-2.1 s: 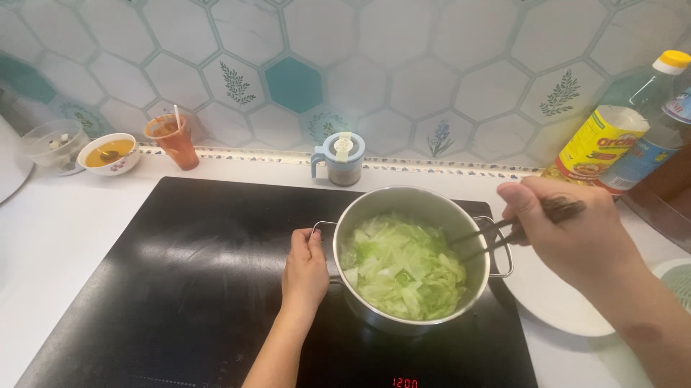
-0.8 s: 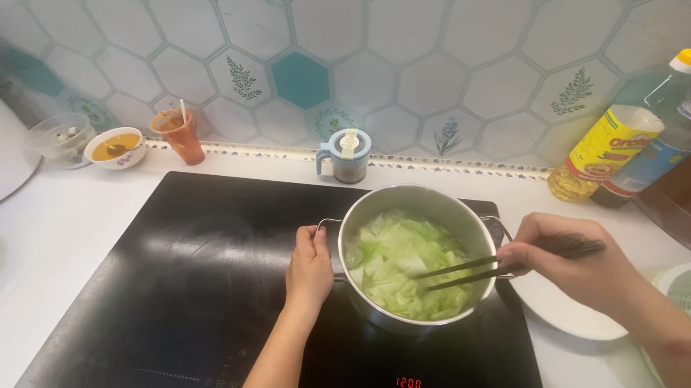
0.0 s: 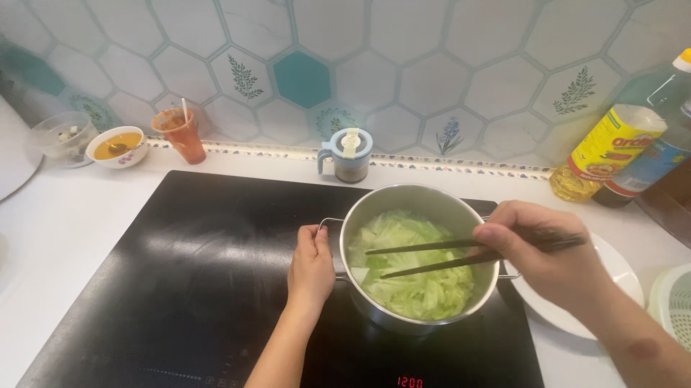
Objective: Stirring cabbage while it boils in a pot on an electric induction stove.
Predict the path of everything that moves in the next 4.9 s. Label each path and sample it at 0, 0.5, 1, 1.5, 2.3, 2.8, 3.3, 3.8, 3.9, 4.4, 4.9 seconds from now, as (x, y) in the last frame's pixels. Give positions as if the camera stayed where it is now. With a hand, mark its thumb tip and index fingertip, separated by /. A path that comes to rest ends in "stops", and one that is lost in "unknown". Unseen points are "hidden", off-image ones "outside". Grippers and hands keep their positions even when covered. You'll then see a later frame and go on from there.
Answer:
pair of dark chopsticks: (477, 251) (468, 226) (479, 219) (478, 213) (488, 237) (501, 250) (548, 214) (532, 243) (534, 222) (520, 223) (499, 240)
right hand: (480, 238)/(477, 248) (472, 213)/(469, 221) (486, 203)/(482, 213) (480, 205)/(481, 213) (477, 198)/(479, 221) (510, 220)/(512, 227) (546, 186)/(549, 197) (532, 219)/(537, 234) (535, 202)/(534, 213) (529, 197)/(526, 213) (506, 226)/(508, 235)

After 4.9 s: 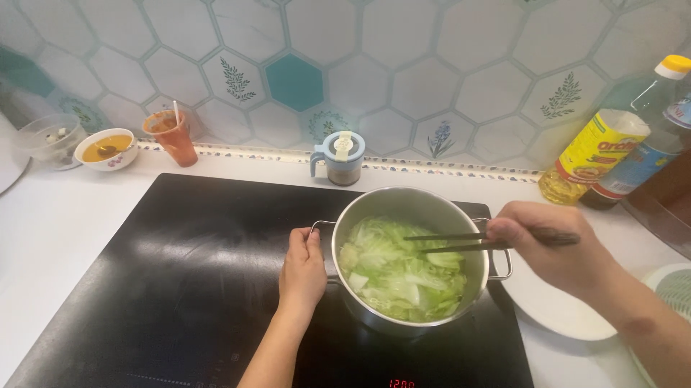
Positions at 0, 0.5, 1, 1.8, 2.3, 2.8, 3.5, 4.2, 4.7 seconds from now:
pair of dark chopsticks: (491, 241) (488, 260) (507, 244) (510, 232) (514, 244) (509, 243) (465, 239) (462, 235) (477, 210)
right hand: (498, 227)/(500, 236) (465, 219)/(474, 245) (506, 229)/(517, 229) (506, 226)/(511, 223) (506, 217)/(513, 235) (513, 223)/(520, 239) (472, 245)/(482, 241) (457, 233)/(462, 233) (480, 204)/(479, 207)

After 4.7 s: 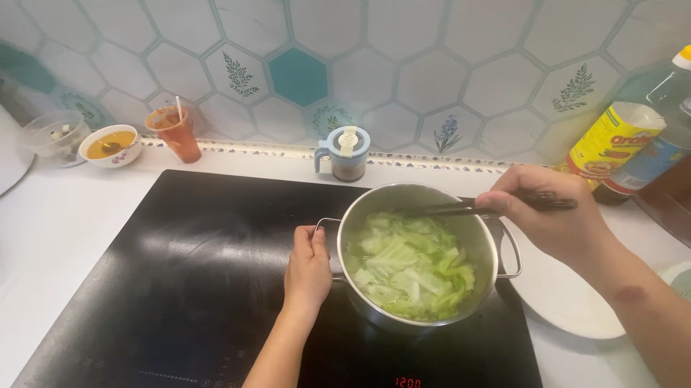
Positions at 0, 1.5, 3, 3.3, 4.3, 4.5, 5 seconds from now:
pair of dark chopsticks: (484, 207) (509, 211) (487, 226) (516, 206) (527, 231) (483, 261) (478, 266)
left hand: (320, 230)/(321, 239) (371, 348)/(347, 323) (320, 232)/(322, 233) stops
right hand: (486, 200)/(486, 204) (517, 192)/(511, 201) (494, 215)/(494, 225) (520, 190)/(516, 199) (516, 182)/(525, 215) (457, 216)/(478, 250) (479, 245)/(485, 256)

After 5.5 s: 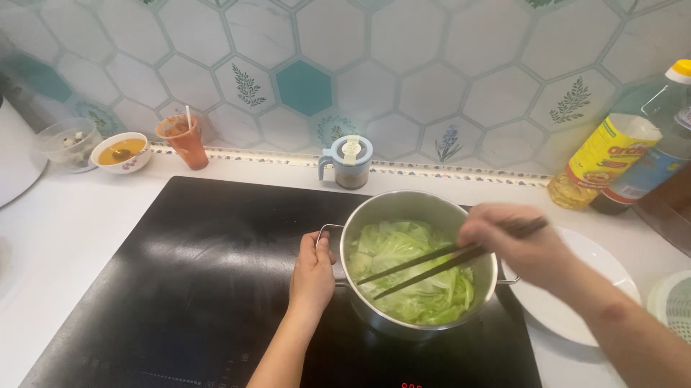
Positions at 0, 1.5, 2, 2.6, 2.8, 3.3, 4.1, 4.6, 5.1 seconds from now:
pair of dark chopsticks: (456, 255) (510, 224) (515, 239) (541, 225) (495, 256) (474, 233) (487, 233) (437, 239) (451, 231)
right hand: (467, 231)/(466, 247) (507, 208)/(505, 221) (512, 205)/(507, 223) (546, 173)/(532, 202) (494, 219)/(495, 242) (477, 223)/(479, 229) (493, 214)/(489, 224) (442, 226)/(444, 235) (450, 220)/(457, 226)

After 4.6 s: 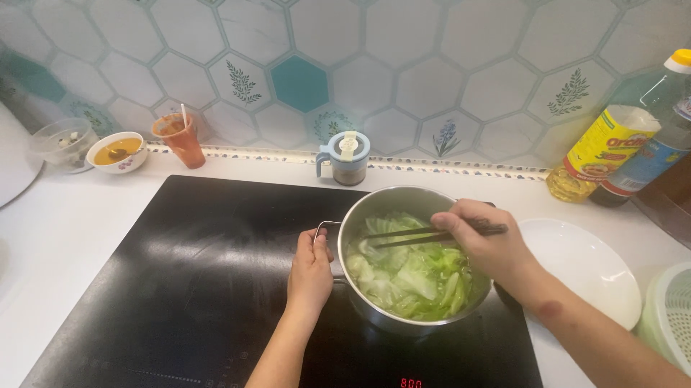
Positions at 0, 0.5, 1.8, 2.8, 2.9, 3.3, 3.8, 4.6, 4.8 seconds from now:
pair of dark chopsticks: (436, 234) (449, 226) (478, 240) (483, 243) (503, 227) (493, 237) (504, 222) (502, 220) (478, 245)
right hand: (441, 221)/(443, 230) (448, 215)/(455, 221) (483, 225)/(482, 235) (482, 234)/(489, 241) (500, 209)/(501, 221) (485, 218)/(497, 232) (494, 193)/(495, 210) (504, 188)/(501, 201) (478, 232)/(486, 242)

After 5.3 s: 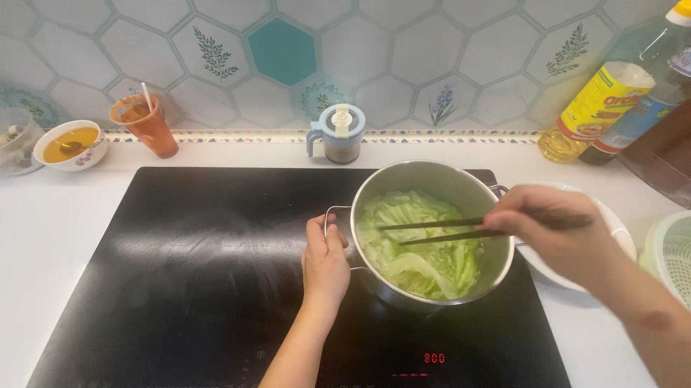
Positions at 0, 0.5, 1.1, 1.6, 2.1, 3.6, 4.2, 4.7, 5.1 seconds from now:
pair of dark chopsticks: (484, 227) (484, 222) (482, 191) (498, 186) (504, 189) (517, 204) (526, 218) (498, 233) (506, 235)
right hand: (499, 219)/(494, 220) (500, 199)/(490, 210) (488, 174)/(486, 183) (503, 168)/(498, 180) (508, 174)/(505, 185) (525, 157)/(516, 194) (523, 196)/(528, 211) (504, 212)/(505, 226) (514, 207)/(516, 214)

